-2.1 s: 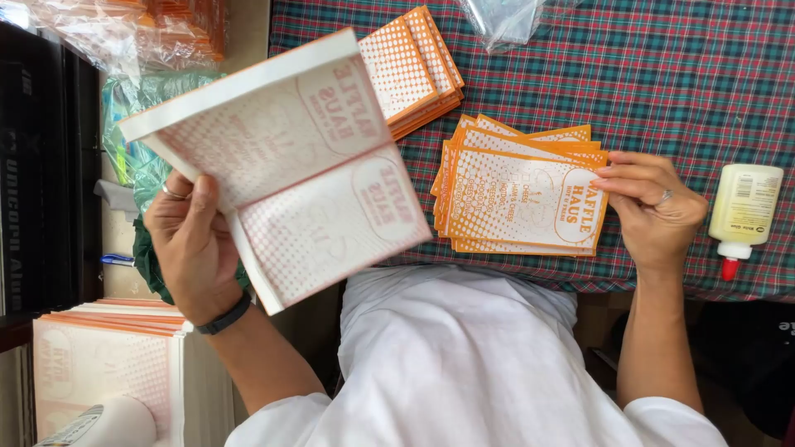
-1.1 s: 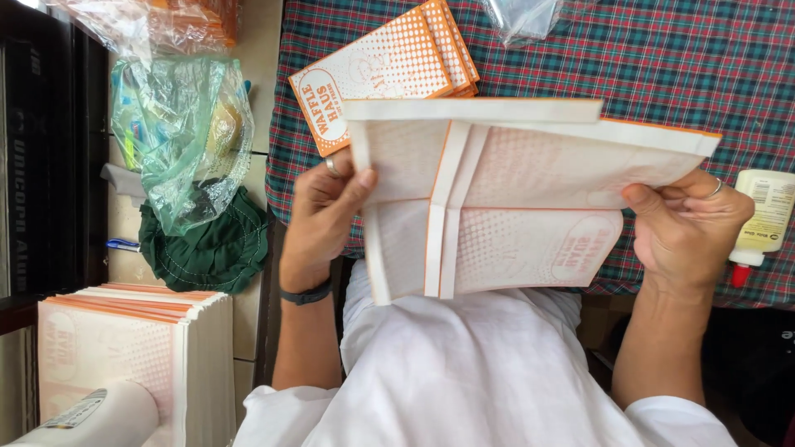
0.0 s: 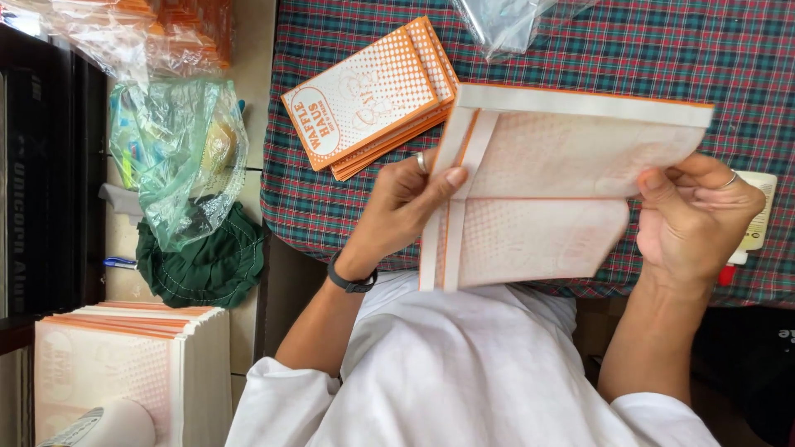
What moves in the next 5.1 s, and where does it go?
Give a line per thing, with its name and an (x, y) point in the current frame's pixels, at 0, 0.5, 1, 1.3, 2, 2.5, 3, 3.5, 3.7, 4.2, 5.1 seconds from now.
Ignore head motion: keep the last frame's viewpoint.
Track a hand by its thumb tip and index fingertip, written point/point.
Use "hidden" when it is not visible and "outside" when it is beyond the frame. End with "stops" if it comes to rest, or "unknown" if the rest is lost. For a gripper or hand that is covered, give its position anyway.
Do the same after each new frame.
bunch of creased waffle wrapper sheets: (547, 189) (287, 165) (529, 206) (500, 192) (505, 200) (494, 192) (468, 181) (532, 181) (541, 183) hidden hidden
bunch of creased waffle wrapper sheets: (360, 97) (360, 97) (360, 97) (360, 97) (360, 97) (360, 97) (360, 97) (360, 97) (360, 97) (360, 97) (342, 77)
left hand: (461, 174)/(467, 186) (202, 170)/(214, 184) (430, 183)/(446, 181) (364, 170)/(372, 172) (413, 176)/(429, 171) (350, 170)/(349, 184) (369, 153)/(362, 176) (433, 166)/(497, 145) (504, 176)/(527, 143) (504, 195)/(491, 134) (437, 116)/(443, 32)
right hand: (642, 175)/(669, 150) (599, 180)/(588, 194) (601, 196)/(633, 181) (632, 180)/(660, 168) (576, 198)/(617, 167) (628, 176)/(658, 164) (623, 184)/(627, 174) (604, 190)/(589, 189) (615, 177)/(592, 180) (502, 203)/(518, 149) (503, 218)/(530, 146)

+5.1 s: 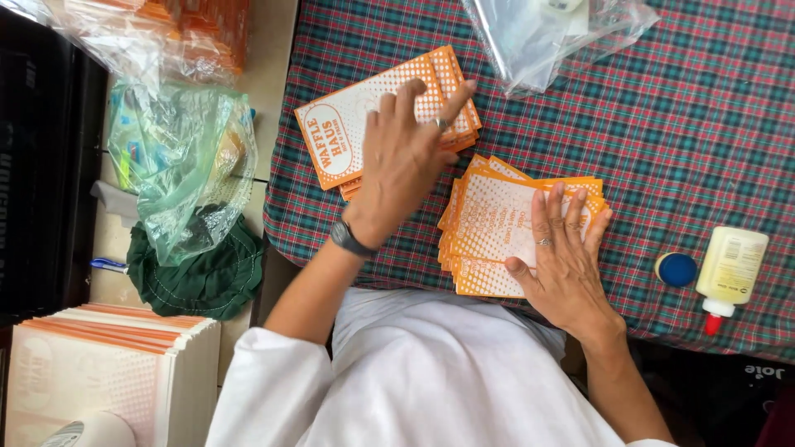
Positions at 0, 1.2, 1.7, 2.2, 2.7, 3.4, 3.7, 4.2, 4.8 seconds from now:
bunch of creased waffle wrapper sheets: (366, 122) (540, 264) (531, 250) (383, 197) (544, 256) (463, 232) (533, 255) (371, 148) (347, 147)
left hand: (449, 151)/(468, 80) (445, 216)/(392, 239) (435, 203)/(443, 203) (288, 172)/(294, 178) (451, 207)/(458, 203) (373, 196)/(347, 223) (441, 213)/(451, 200) (304, 178)/(313, 170) (518, 328)/(511, 321)
right hand: (507, 263)/(540, 195) (578, 235)/(592, 213) (605, 228)/(624, 207) (609, 235)/(593, 242) (613, 239)/(647, 215) (613, 240)/(612, 223) (597, 238)/(632, 216) (600, 240)/(599, 249) (515, 206)/(531, 176)

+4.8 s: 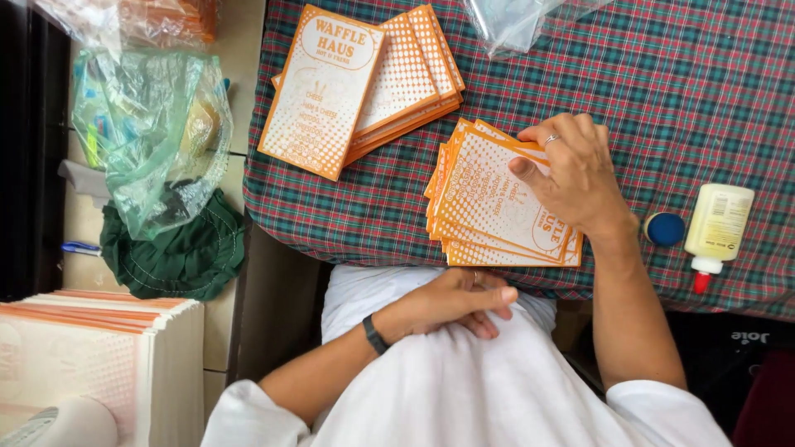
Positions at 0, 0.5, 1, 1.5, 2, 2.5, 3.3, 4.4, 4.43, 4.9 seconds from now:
thick stack of folded orange waffle wrappers: (507, 199) (512, 245) (715, 259) (687, 152) (717, 140) (645, 139) (648, 154) (612, 232) (611, 234) (634, 98)
left hand: (514, 293)/(506, 291) (505, 263)/(508, 270) (556, 232)/(511, 104) (554, 190)/(504, 47) (553, 186)/(516, 56) (565, 192)/(516, 60) (575, 180)/(542, 60) (557, 190)/(545, 151) (559, 189)/(546, 147) (602, 80)/(548, 65)
right hand: (507, 166)/(522, 138) (500, 239)/(532, 184) (594, 196)/(649, 135) (541, 200)/(705, 90) (626, 260)/outside (479, 239)/(545, 79) (722, 260)/(749, 67) (626, 202)/(637, 180) (628, 199)/(639, 176) (479, 218)/(575, 157)

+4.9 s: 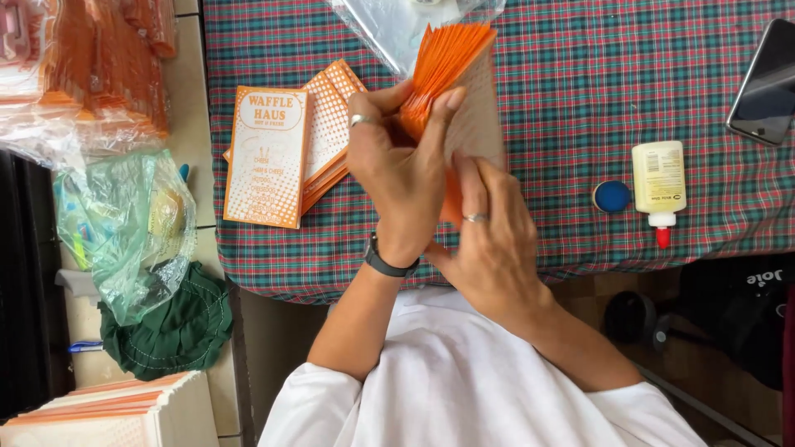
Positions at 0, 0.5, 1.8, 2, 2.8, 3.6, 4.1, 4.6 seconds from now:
glue bottle with red tip: (660, 183) (660, 183) (660, 183) (660, 183) (660, 183) (660, 183) (660, 175) (613, 54)
thick stack of folded orange waffle wrappers: (457, 106) (477, 129) (520, 105) (520, 95) (511, 72) (526, 73) stops
bunch of creased waffle wrapper sheets: (267, 156) (267, 156) (267, 156) (267, 156) (267, 156) (267, 156) (280, 147) (318, 147)
left hand: (452, 94)/(410, 92) (476, 107)/(420, 70) (480, 121)/(486, 87) (486, 66)/(506, 53) (555, 83)/(563, 34) (409, 108)/(388, 51) (328, 164)/(262, 119) (274, 154)/(269, 128)
right hand: (403, 230)/(461, 158) (531, 157)/(512, 127) (568, 105)/(584, 75) (589, 77)/(617, 45) (549, 59)/(577, 12) (559, 63)/(608, 4) (625, 196)/(683, 149) (615, 86)/(626, 24)

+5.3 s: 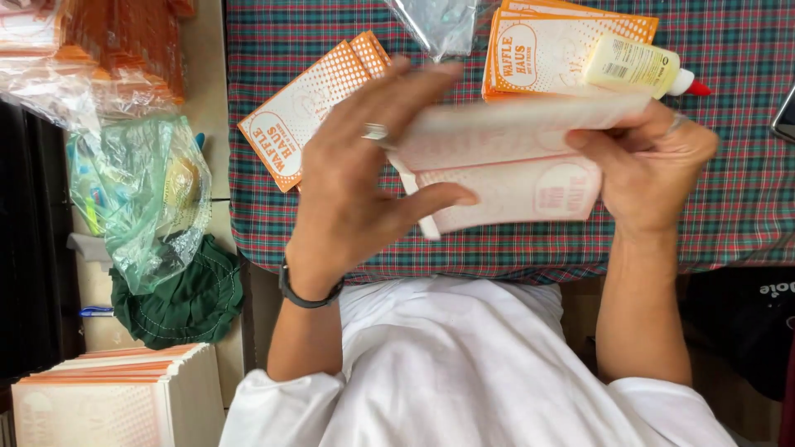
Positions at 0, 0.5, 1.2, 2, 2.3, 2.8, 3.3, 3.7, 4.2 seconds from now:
bunch of creased waffle wrapper sheets: (515, 161) (505, 178) (448, 190) (496, 190) (476, 194) (225, 177) (299, 172) (303, 166) (459, 188)
left hand: (478, 194)/(446, 79) (417, 171)/(426, 182) (372, 175)/(367, 196) (417, 183)/(431, 167) (390, 184)/(402, 172) (144, 207)/(153, 216) (218, 194)/(225, 188) (222, 192)/(229, 188) (372, 175)/(377, 181)
right hand: (569, 125)/(591, 115) (560, 148)/(577, 136) (728, 167)/(729, 169) (553, 157)/(580, 149) (544, 163)/(565, 133) (544, 152)/(553, 157) (417, 234)/(411, 170) (411, 237)/(418, 168) (516, 167)/(545, 145)

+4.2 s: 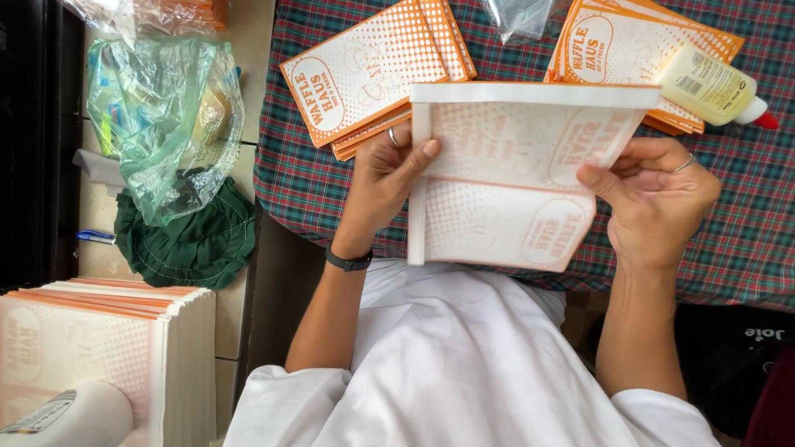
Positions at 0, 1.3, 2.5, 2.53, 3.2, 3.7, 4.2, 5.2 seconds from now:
bunch of creased waffle wrapper sheets: (515, 176) (533, 179) hidden hidden hidden hidden hidden hidden
bunch of creased waffle wrapper sheets: (363, 68) (363, 68) (363, 68) (363, 68) (458, 45) (526, 147) (531, 187) (518, 199)
left hand: (434, 145)/(437, 153) (461, 164)/(458, 180) (500, 200)/(495, 134) (488, 176)/(484, 121) (391, 50)/outside (283, 164)/(421, 129) (455, 158)/(466, 165) (438, 166)/(444, 171)
right hand: (579, 166)/(615, 148) (617, 172)/(590, 178) (503, 215)/(546, 146) (506, 216)/(548, 146) (525, 206)/(509, 179) (590, 169)/(601, 162) (590, 176)/(617, 163) (587, 194)/(623, 169)

